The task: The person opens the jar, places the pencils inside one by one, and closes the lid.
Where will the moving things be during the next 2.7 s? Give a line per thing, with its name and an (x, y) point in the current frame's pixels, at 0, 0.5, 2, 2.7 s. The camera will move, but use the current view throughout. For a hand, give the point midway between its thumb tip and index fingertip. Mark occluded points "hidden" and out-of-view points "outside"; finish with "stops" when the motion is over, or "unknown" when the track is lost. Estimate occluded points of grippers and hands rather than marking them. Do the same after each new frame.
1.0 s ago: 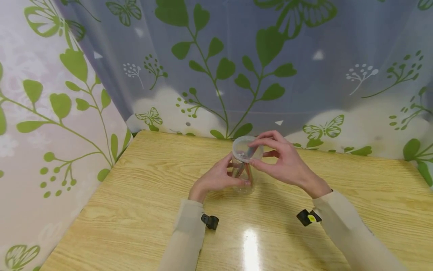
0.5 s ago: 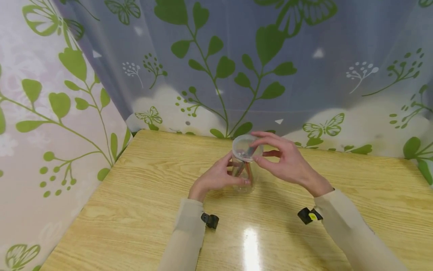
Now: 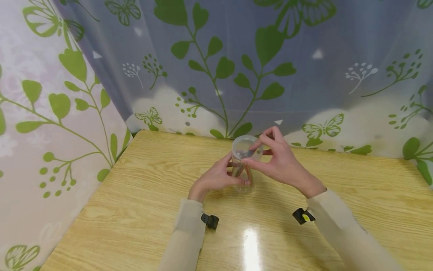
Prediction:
right hand: (247, 156) (248, 157) (245, 156) (262, 154)

